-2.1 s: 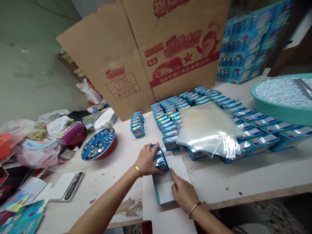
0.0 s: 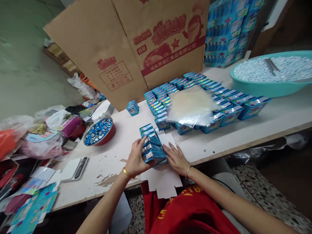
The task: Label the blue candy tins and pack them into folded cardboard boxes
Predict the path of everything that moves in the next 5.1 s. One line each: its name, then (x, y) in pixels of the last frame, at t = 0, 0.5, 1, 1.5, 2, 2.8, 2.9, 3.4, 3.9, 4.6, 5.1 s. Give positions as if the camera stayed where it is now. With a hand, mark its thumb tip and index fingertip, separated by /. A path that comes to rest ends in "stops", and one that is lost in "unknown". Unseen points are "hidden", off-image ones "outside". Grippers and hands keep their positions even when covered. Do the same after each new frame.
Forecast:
blue cardboard tray box: (155, 151) (154, 145) (152, 143) (152, 144) (150, 147) (149, 147) (149, 147) (149, 147) (149, 147) (149, 147) (155, 146)
clear plastic wrap bag: (192, 107) (192, 107) (192, 107) (192, 107) (192, 107) (184, 105) (185, 106) (185, 115) (191, 115) (176, 124) (173, 136)
left hand: (155, 164)/(148, 137) (156, 161)/(158, 138) (151, 160)/(157, 139) (156, 158)/(161, 142) (161, 164)/(153, 140) (174, 120)/(170, 121) (179, 117)/(174, 119) (182, 125)/(179, 137) (212, 135)/(209, 145) (154, 136)/(156, 142) unknown
right hand: (167, 156)/(161, 146) (168, 158)/(161, 148) (165, 159)/(161, 150) (166, 159)/(162, 150) (171, 141)/(167, 132) (182, 106)/(178, 107) (183, 111)/(179, 110) (186, 134)/(186, 137) (208, 130)/(202, 129) (177, 139)/(170, 133) (164, 150)/(159, 151)

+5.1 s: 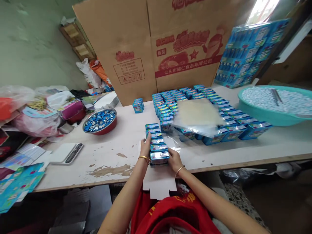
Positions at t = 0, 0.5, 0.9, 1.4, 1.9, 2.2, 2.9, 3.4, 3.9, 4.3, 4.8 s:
blue cardboard tray box: (157, 146) (142, 158) (124, 197) (140, 193) (151, 195) (154, 196) (153, 195) (147, 180) (146, 179) (146, 180) (144, 178)
three blue candy tins: (154, 132) (139, 142) (122, 172) (142, 171) (154, 171) (157, 172) (155, 171) (149, 160) (148, 160) (147, 160) (145, 159)
three blue candy tins: (158, 150) (143, 168) (123, 215) (138, 209) (149, 212) (152, 215) (151, 212) (147, 193) (146, 192) stops
clear plastic wrap bag: (175, 140) (162, 141) (148, 158) (149, 147) (156, 147) (151, 147) (147, 148) (145, 144) (143, 141) (141, 140) (140, 138)
right hand: (165, 152)/(159, 151) (160, 146)/(155, 142) (156, 164)/(150, 158) (155, 157)/(153, 158) (158, 155)/(153, 155) (158, 159)/(153, 156) (157, 156)/(154, 155) (162, 155)/(153, 153) (158, 147)/(158, 151) (157, 148)/(158, 151) (156, 153)/(155, 157)

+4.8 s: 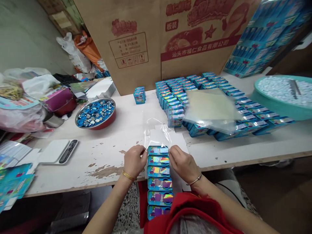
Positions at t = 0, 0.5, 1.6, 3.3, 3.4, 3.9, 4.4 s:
blue cardboard tray box: (159, 182) (160, 183) (159, 188) (164, 202) (169, 182) (174, 161) (179, 171)
three blue candy tins: (158, 161) (158, 162) (156, 166) (152, 185) (153, 176) (164, 168) (166, 178)
three blue candy tins: (160, 198) (161, 198) (162, 204) (174, 217) (181, 182) (187, 156) (192, 166)
clear plastic wrap bag: (157, 138) (158, 141) (152, 150) (165, 200) (171, 180) (174, 159) (179, 169)
left hand: (146, 150)/(146, 156) (146, 157)/(144, 162) (143, 168)/(143, 172) outside (194, 220)/(192, 220) (147, 165)/(143, 170) (145, 168)/(144, 172)
right hand: (171, 153)/(169, 156) (173, 158)/(173, 162) (170, 162)/(172, 165) (195, 205)/(201, 211) (194, 171)/(198, 178) (199, 153)/(201, 158) (212, 159)/(210, 164)

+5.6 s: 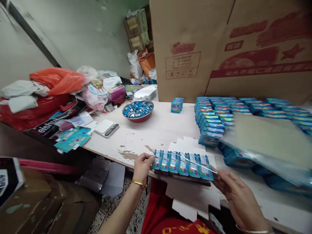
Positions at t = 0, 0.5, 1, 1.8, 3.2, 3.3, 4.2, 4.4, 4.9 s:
blue cardboard tray box: (182, 166) (135, 133) (136, 123) (138, 125) stops
three blue candy tins: (166, 162) (127, 130) (130, 121) stops
three blue candy tins: (195, 166) (142, 133) (143, 123) (145, 124) stops
clear plastic wrap bag: (182, 165) (135, 132) (136, 122) (139, 124) stops
white and blue foldable box blank: (193, 185) (193, 185) (193, 185) (193, 185) (180, 155) (181, 154) (182, 160) (181, 162) (183, 159)
left hand: (156, 156)/(153, 161) (121, 125)/(118, 128) (125, 116)/(123, 118) (133, 128)/(131, 125) (174, 187)/(178, 175) (174, 183)/(176, 177) (166, 185)/(171, 182) (168, 182)/(170, 184) (180, 178)/(177, 181)
right hand: (219, 172)/(217, 175) (148, 127)/(152, 134) (146, 117)/(150, 123) (172, 147)/(172, 143) (190, 164)/(188, 155) (196, 165)/(191, 157) (203, 185)/(195, 180) (204, 187)/(194, 182) (196, 187)/(187, 179)

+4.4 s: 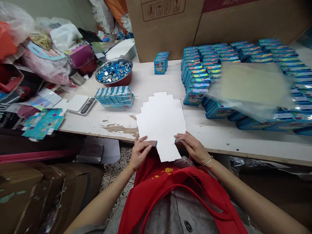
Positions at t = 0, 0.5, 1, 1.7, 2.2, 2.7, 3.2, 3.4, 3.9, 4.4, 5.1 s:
white and blue foldable box blank: (161, 125) (163, 122) (163, 119) (163, 116) (163, 115) (163, 114) (163, 113) (158, 117) (161, 127) (163, 130) (161, 120)
left hand: (150, 146)/(153, 147) (161, 140)/(159, 143) (167, 152)/(166, 143) (159, 135)/(150, 119) (159, 138)/(150, 122) (164, 136)/(171, 123) (166, 139)/(171, 127) (175, 141)/(179, 135) (157, 118)/(159, 114) (159, 120)/(160, 120) (160, 132)/(160, 129)
right hand: (182, 142)/(174, 140) (176, 144)/(168, 140) (178, 147)/(168, 141) (175, 143)/(166, 134) (171, 138)/(165, 132) (172, 138)/(173, 128) (171, 133)/(181, 116) (179, 125)/(175, 114) (176, 130)/(170, 121) (177, 123)/(174, 122) (177, 112)/(172, 108)

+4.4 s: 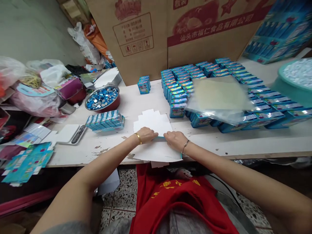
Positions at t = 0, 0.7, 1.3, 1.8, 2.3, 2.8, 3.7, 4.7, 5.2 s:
white and blue foldable box blank: (158, 147) (154, 138) (156, 140) (156, 141) (155, 141) (151, 146) (158, 148) (159, 140) (157, 138)
left hand: (152, 138)/(154, 137) (154, 152)/(154, 148) (154, 151)/(155, 149) (154, 145)/(155, 144) (157, 145)/(155, 143) (142, 143)/(144, 136) (159, 171)/(160, 167) (160, 156)/(158, 146) (163, 160)/(162, 160)
right hand: (169, 139)/(166, 138) (167, 128)/(162, 125) (171, 145)/(167, 142) (163, 145)/(169, 145) (160, 146)/(169, 146) (157, 156)/(154, 145) (178, 163)/(168, 160) (169, 162)/(163, 155) (168, 158)/(163, 159)

